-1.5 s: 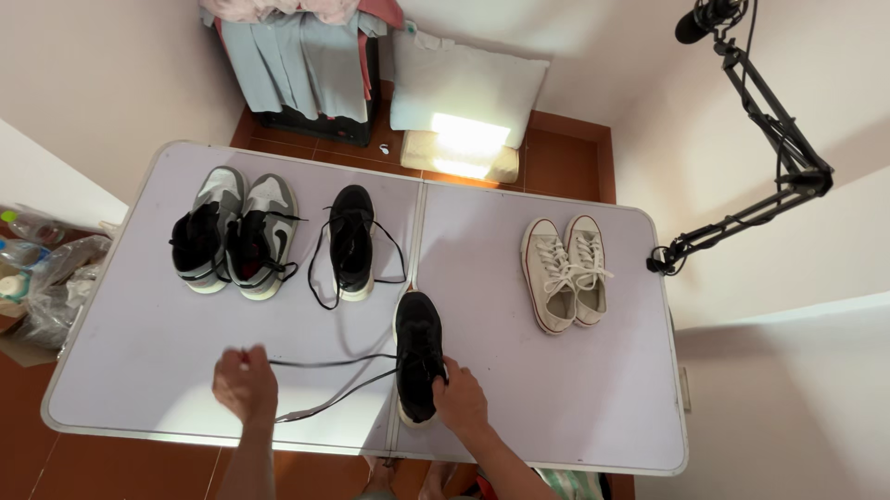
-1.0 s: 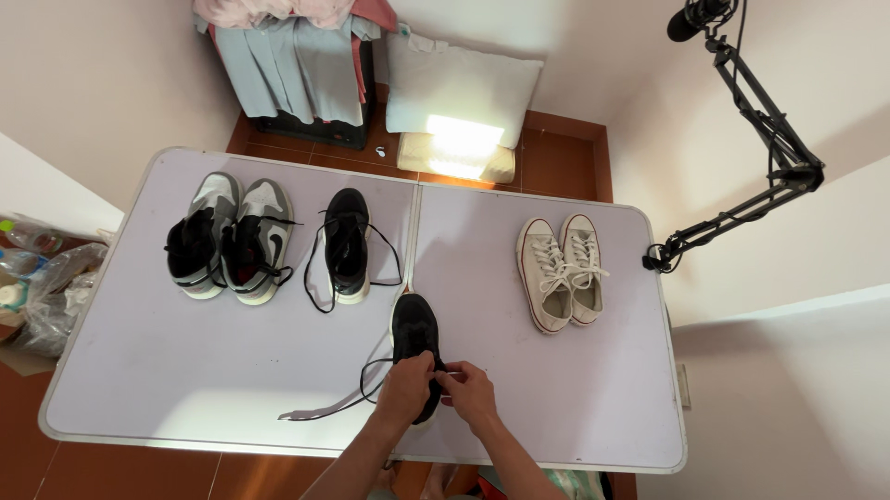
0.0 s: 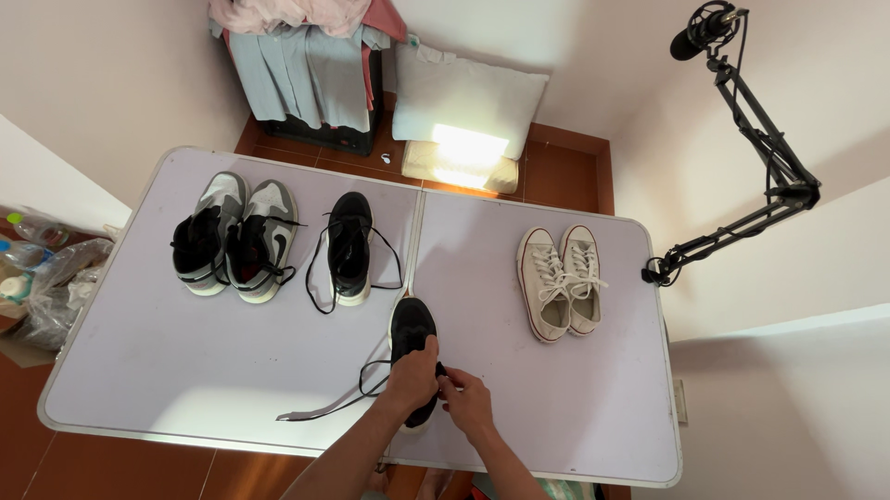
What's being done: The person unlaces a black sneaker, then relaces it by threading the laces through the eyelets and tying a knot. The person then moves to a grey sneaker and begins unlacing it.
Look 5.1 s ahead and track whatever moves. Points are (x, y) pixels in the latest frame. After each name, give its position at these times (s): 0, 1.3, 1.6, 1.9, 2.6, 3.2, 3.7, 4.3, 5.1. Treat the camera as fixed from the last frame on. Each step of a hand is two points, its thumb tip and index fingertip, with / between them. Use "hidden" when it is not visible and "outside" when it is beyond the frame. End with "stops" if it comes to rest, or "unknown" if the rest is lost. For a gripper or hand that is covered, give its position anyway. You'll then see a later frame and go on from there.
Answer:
black sneaker: (413, 344) (424, 372) (426, 363) (426, 363) (426, 363) (420, 352) (416, 353) (424, 351) (416, 358)
black shoelace: (364, 386) (468, 365) (446, 373) (446, 375) (450, 409) (440, 382) (428, 354) (415, 347) (417, 364)
left hand: (437, 376)/(431, 356) (407, 391)/(397, 391) (393, 393)/(383, 391) (397, 360)/(393, 384) (553, 345)/(547, 339) (414, 376)/(415, 368) (417, 377)/(416, 372) (406, 387)/(406, 340) (396, 342)/(384, 350)
right hand: (442, 378)/(441, 369) (614, 329)/(607, 328) (486, 401)/(486, 394) (453, 390)/(455, 387) (449, 391)/(453, 391) (444, 385)/(416, 377) (442, 373)/(434, 350) (426, 376)/(425, 370) (444, 383)/(446, 386)

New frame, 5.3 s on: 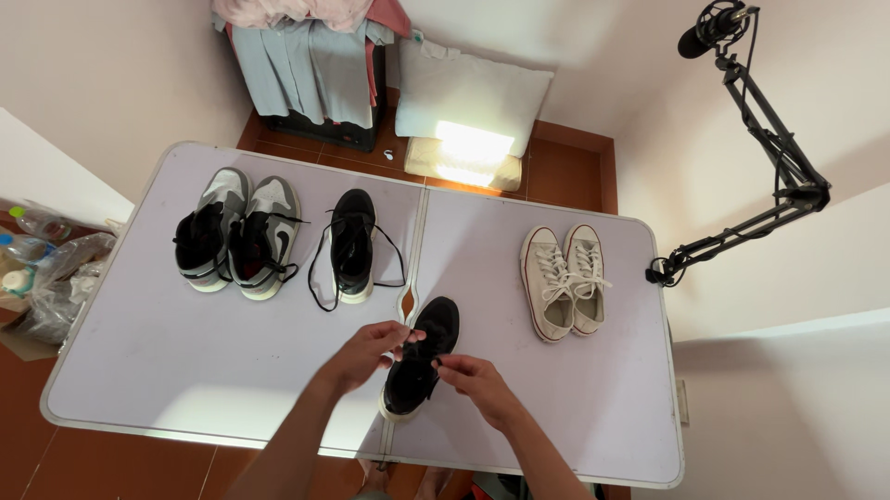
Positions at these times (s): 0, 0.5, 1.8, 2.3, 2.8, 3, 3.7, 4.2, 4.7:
black sneaker: (421, 357) (429, 356) (428, 359) (431, 358) (497, 283) (502, 276) (492, 266) stops
black sneaker: (352, 244) (352, 244) (352, 244) (352, 244) (352, 244) (352, 244) (411, 332) (427, 371) (436, 378)
black shoelace: (424, 354) (436, 347) (427, 355) (498, 259) stops
black shoelace: (352, 228) (352, 228) (352, 228) (352, 228) (352, 228) (352, 228) (352, 228) (432, 347) (448, 365)
left hand: (406, 328)/(418, 340) (419, 354)/(425, 336) (419, 360)/(416, 357) (412, 400)/(397, 372) (453, 367)/(447, 344) (385, 321)/(380, 295) (406, 399)/(404, 381) (392, 384)/(396, 363) (353, 379)/(343, 386)
right hand: (444, 370)/(436, 363) (440, 351)/(441, 341) (439, 355)/(437, 361) (431, 402)/(439, 410) (510, 317)/(504, 313) (511, 310)/(513, 301) (435, 373)/(435, 366) (441, 389)/(458, 382) (597, 326)/(598, 332)

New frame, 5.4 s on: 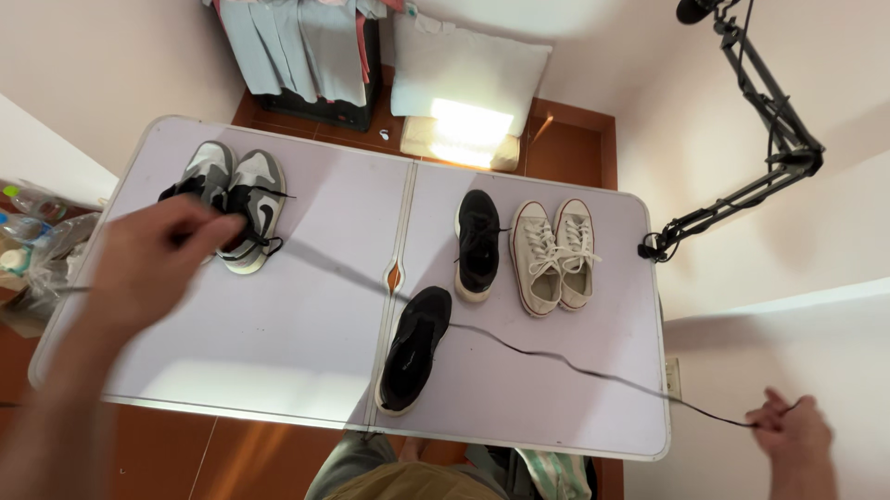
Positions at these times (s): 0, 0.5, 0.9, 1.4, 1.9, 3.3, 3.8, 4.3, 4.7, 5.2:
black shoelace: (466, 328) (607, 305) (551, 327) (555, 326) (549, 326) stops
left hand: (228, 227)/(216, 233) (460, 246)/(459, 224) (428, 344)/(429, 335) (433, 339)/(430, 328) (434, 336)/(431, 326) (424, 330)/(418, 318) (422, 329)/(411, 320) (429, 346)/(426, 328) (431, 343)/(427, 331) (425, 340)/(423, 330)
right hand: (799, 397)/(769, 387) (760, 291)/(748, 268) (452, 328)/(454, 328) (449, 324)/(448, 324) (440, 325)/(437, 323) (447, 338)/(440, 322) (440, 341)/(443, 321) (447, 320)/(444, 314) (444, 320)/(440, 315) (447, 315)/(450, 318)

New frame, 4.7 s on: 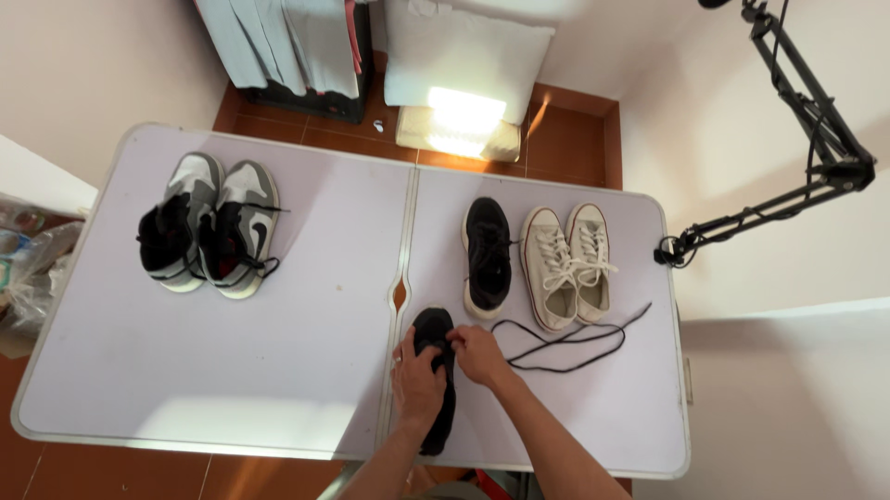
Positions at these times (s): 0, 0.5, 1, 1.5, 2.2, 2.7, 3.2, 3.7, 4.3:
black sneaker: (437, 379) (434, 378) (431, 378) (437, 378) (418, 379) (418, 377) (414, 379) (412, 385) (410, 399)
left hand: (443, 369)/(439, 355) (436, 365)/(435, 355) (439, 367)/(436, 351) (429, 375)/(440, 353) (427, 374)/(426, 366) (428, 374)/(424, 364) (424, 368)/(423, 362) (416, 367)/(413, 362) (409, 384)/(397, 368)
right hand: (456, 342)/(451, 336) (459, 336)/(461, 339) (456, 344)/(455, 343) (458, 350)/(456, 348) (446, 354)/(444, 352) (437, 353)/(436, 353) (432, 351)/(435, 349) (417, 364)/(427, 350) (420, 371)/(422, 367)

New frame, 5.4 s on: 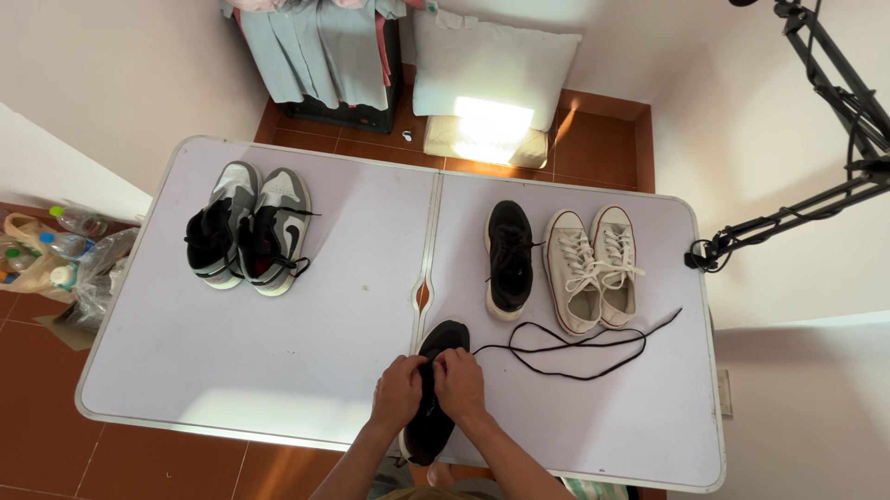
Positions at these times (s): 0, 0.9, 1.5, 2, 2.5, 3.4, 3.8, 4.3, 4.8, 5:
black sneaker: (432, 393) (435, 392) (438, 391) (438, 396) (441, 397) (476, 437) (446, 432) (445, 358) (450, 354) (448, 348)
black shoelace: (574, 350) (572, 351) (412, 353) (398, 358) (404, 362) (462, 292) (440, 305) (381, 316) (402, 313) (404, 311)
left hand: (414, 368)/(422, 360) (431, 346)/(425, 351) (183, 299)/(186, 298) (86, 285)/(95, 288) outside outside (471, 86)/(477, 59) (451, 364)/(422, 350) (442, 359)/(426, 346) (446, 355)/(422, 347)
right hand: (436, 363)/(439, 364) (444, 383)/(464, 357) (465, 385)/(464, 375) (462, 376)/(464, 366) (733, 309)/(721, 311) (717, 33)/(679, 17) (653, 88)/(627, 92) (450, 314)/(466, 327) (480, 294)/(486, 298) (476, 289)/(482, 296)

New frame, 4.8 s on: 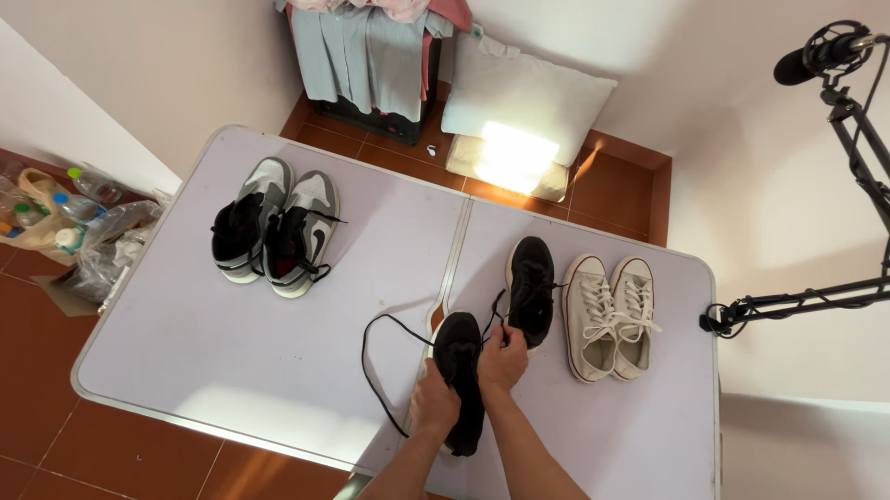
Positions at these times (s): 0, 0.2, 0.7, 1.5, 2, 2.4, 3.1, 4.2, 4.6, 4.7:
black sneaker: (458, 382) (457, 376) (487, 418) (464, 382) (473, 384) (473, 384) (473, 384) (459, 384) stops
black shoelace: (417, 335) (420, 333) (547, 287) (488, 348) (473, 348) (499, 356) (559, 357) (451, 346) stops
left hand: (449, 386)/(434, 370) (454, 383)/(430, 371) (597, 87)/(606, 58) (450, 344)/(434, 339) (431, 333)/(429, 334) (449, 256)/(454, 256) (561, 167)/(557, 162) (444, 354)/(448, 347) (448, 353)/(450, 347) (448, 349)/(450, 346)
right hand: (496, 325)/(501, 329) (494, 320)/(497, 327) (654, 157)/(641, 143) (475, 377)/(492, 376) (480, 385)/(475, 403) (564, 349)/(549, 345) (741, 217)/(721, 214) (467, 357)/(469, 357) (462, 355)/(463, 358) (461, 357)/(462, 358)

